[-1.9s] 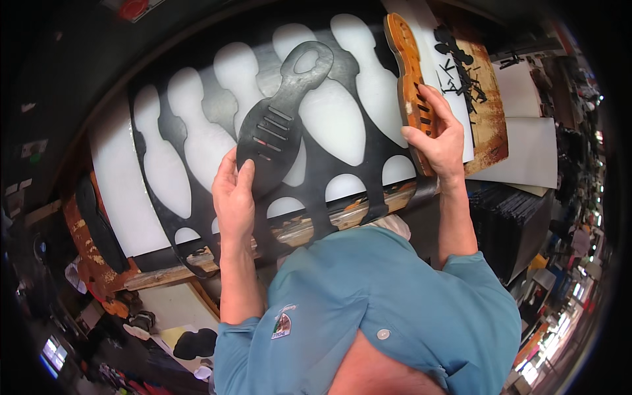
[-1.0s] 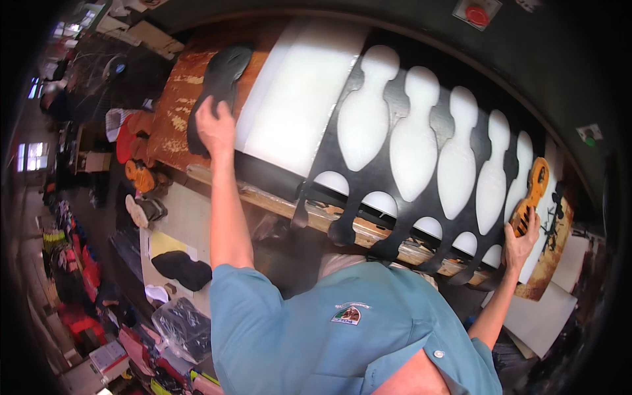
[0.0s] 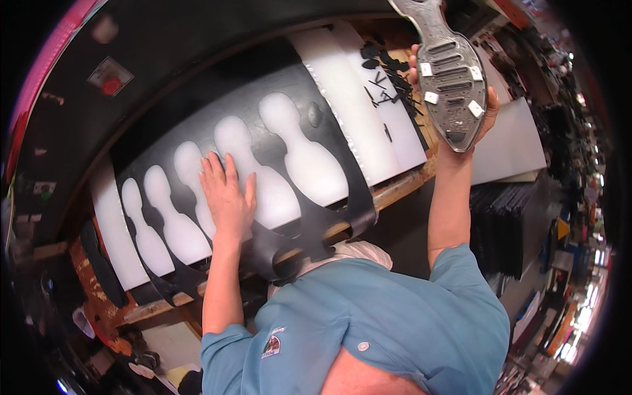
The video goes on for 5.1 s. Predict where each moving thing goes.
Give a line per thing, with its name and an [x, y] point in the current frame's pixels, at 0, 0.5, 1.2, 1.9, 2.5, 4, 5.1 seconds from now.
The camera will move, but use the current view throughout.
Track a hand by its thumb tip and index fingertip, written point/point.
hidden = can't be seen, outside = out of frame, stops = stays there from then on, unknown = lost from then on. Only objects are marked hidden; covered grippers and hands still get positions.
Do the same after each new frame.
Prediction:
orange sole-shaped cutting die: [444, 67] [379, 75] [358, 86] [219, 146] [170, 179] hidden [192, 195]
black rubber sheet with cutouts: [252, 163] [226, 174] [231, 158] [226, 178] [218, 176] [262, 239] [217, 235]
wooden sliding table with white cutting board: [252, 168] [252, 168] [252, 168] [252, 168] [252, 168] [254, 191] [221, 216]
left hand: [250, 177]/[227, 154] [253, 198]/[231, 177] [185, 181]/[163, 169] [165, 204]/[145, 194] [175, 212]/[152, 201] [222, 240]/[218, 246] [238, 246]/[231, 249]
right hand: [491, 88]/[437, 46] [380, 69]/[389, 62] [357, 106]/[375, 75] [257, 192]/[237, 146] [207, 211]/[179, 186] [345, 156]/[344, 155] [325, 168]/[329, 163]

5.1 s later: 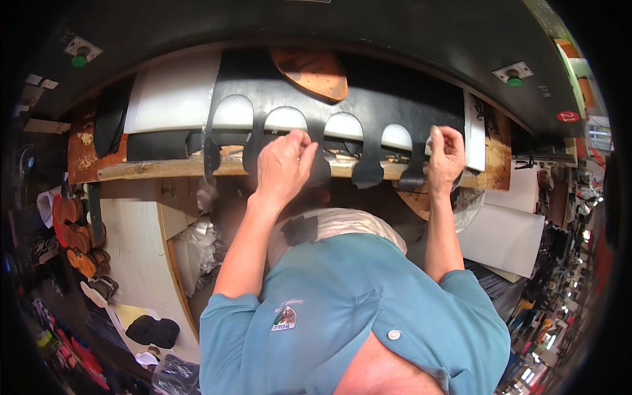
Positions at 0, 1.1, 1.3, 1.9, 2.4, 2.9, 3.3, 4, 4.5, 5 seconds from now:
orange sole-shaped cutting die: [308, 69] [333, 34] [341, 37] [340, 40] [318, 41] [350, 37] [349, 52] [347, 60] [352, 76] [352, 76]
black rubber sheet with cutouts: [331, 109] [327, 29] [327, 29] [327, 29] [327, 29] [327, 29] [327, 29] [411, 95] [391, 118] [419, 114]
black slotted sole piece: hidden [329, 45] [335, 49] [241, 66] [142, 91] [116, 90] [117, 99] stops
wooden sliding table with white cutting board: [301, 114] [299, 52] [299, 52] [299, 52] [299, 52] [299, 52] [299, 52] [406, 83] [414, 124] [491, 162]
left hand: [314, 145]/[305, 144] [370, 93]/[341, 60] [331, 85]/[327, 78] [195, 84]/[198, 77] [113, 119]/[113, 115] [126, 99]/[118, 97] [228, 74]/[219, 59] [315, 142]/[320, 143] [299, 120]/[297, 127] [311, 99]/[295, 102]
right hand: [430, 128]/[432, 127] [356, 59]/[343, 43] [364, 54]/[345, 41] [366, 58]/[344, 44] [358, 79]/[335, 52] [372, 90]/[365, 50] [368, 101]/[361, 62] [365, 104]/[385, 70] [498, 71]/[494, 79] [428, 125]/[430, 130]

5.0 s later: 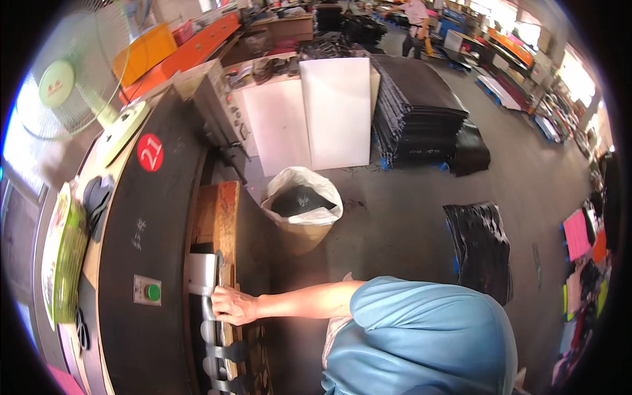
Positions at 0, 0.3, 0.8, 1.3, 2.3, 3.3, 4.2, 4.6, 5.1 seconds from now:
orange sole-shaped cutting die: [203, 371] [203, 371] [203, 371] [234, 391] [244, 380] [246, 366] [250, 362] [252, 368] [256, 366]
black rubber sheet with cutouts: [212, 336] [212, 330] [228, 351] [250, 347] [281, 358] outside outside outside outside
wooden sliding table with white cutting board: [212, 331] [212, 328] [226, 342] [293, 385] stops
left hand: outside [225, 394]/outside outside outside outside outside outside outside outside
right hand: [219, 318]/[223, 315] [222, 319]/[222, 316] [231, 345]/[227, 338] [269, 386]/[232, 378] [272, 388]/[242, 378] [269, 367]/[245, 356] [292, 359]/[259, 355] [290, 358]/[257, 363] [292, 353]/[256, 361]

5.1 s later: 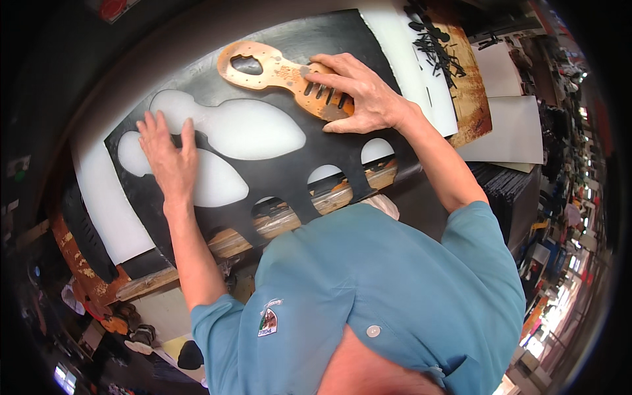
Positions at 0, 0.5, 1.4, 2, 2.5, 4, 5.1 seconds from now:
orange sole-shaped cutting die: [293, 79] [301, 83] [327, 83] [344, 84] [284, 82] [352, 69] [349, 63]
black rubber sheet with cutouts: [262, 148] [272, 154] [307, 153] [276, 157] [258, 151] [249, 150] [249, 150]
black slotted sole piece: hidden hidden hidden hidden hidden [202, 130] [88, 236]
wooden sliding table with white cutting board: [262, 143] [261, 150] [278, 134] [255, 135] [260, 137] stops
left hand: [186, 126]/[160, 113] [291, 193]/[291, 190] [277, 175]/[269, 185] [292, 181]/[283, 188] [226, 104]/[209, 88] [180, 185]/[181, 170] [132, 189]/[115, 183]
right hand: [335, 122]/[313, 75] [352, 118]/[356, 69] [409, 120]/[411, 123] [416, 125]/[416, 124] [330, 126]/[320, 73] [378, 121]/[365, 79] [359, 120]/[364, 77]

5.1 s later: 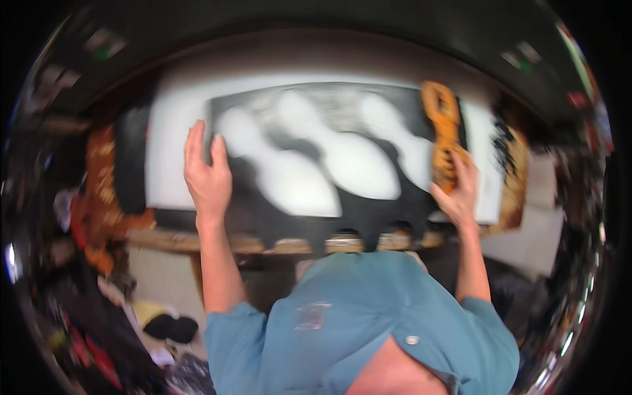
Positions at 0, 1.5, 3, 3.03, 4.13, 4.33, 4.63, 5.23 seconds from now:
orange sole-shaped cutting die: [445, 135] [473, 148] [470, 150] [472, 147] [501, 152] stops
black rubber sheet with cutouts: [324, 163] [344, 172] [336, 176] [338, 176] [311, 190] [324, 194] [322, 207] [357, 210]
left hand: [216, 144]/[199, 127] [293, 135]/[283, 110] [299, 135]/[286, 111] [300, 135]/[285, 110] [282, 171]/[257, 144] [290, 182]/[276, 158] [284, 192]/[277, 186] [387, 225]/[384, 221]
right hand: [436, 186]/[454, 152] [461, 173]/[477, 152] [475, 171]/[487, 147] [462, 179]/[480, 148] [428, 187]/[441, 157] [429, 211]/[447, 182] [423, 242]/[440, 231] [406, 305]/[407, 311]

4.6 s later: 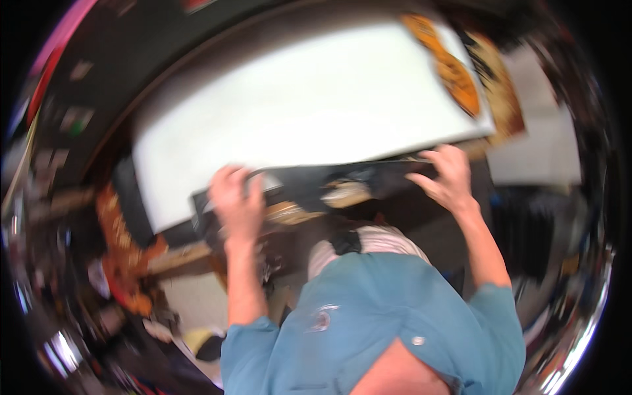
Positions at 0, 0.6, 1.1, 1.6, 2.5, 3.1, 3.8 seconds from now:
black rubber sheet with cutouts: [321, 188] [342, 172] [387, 199] [388, 240] [486, 306] [420, 300] [420, 300]
left hand: [257, 178]/[248, 174] [370, 174]/[364, 172] [415, 209]/[410, 203] [417, 234]/[413, 226] [521, 343]/[524, 339] [417, 350]/[415, 342] unknown
right hand: [416, 179]/[427, 161] [432, 254]/[435, 260] [448, 309]/[448, 314] [453, 335]/[452, 339] outside [374, 353]/[372, 353] [478, 294]/[475, 293]

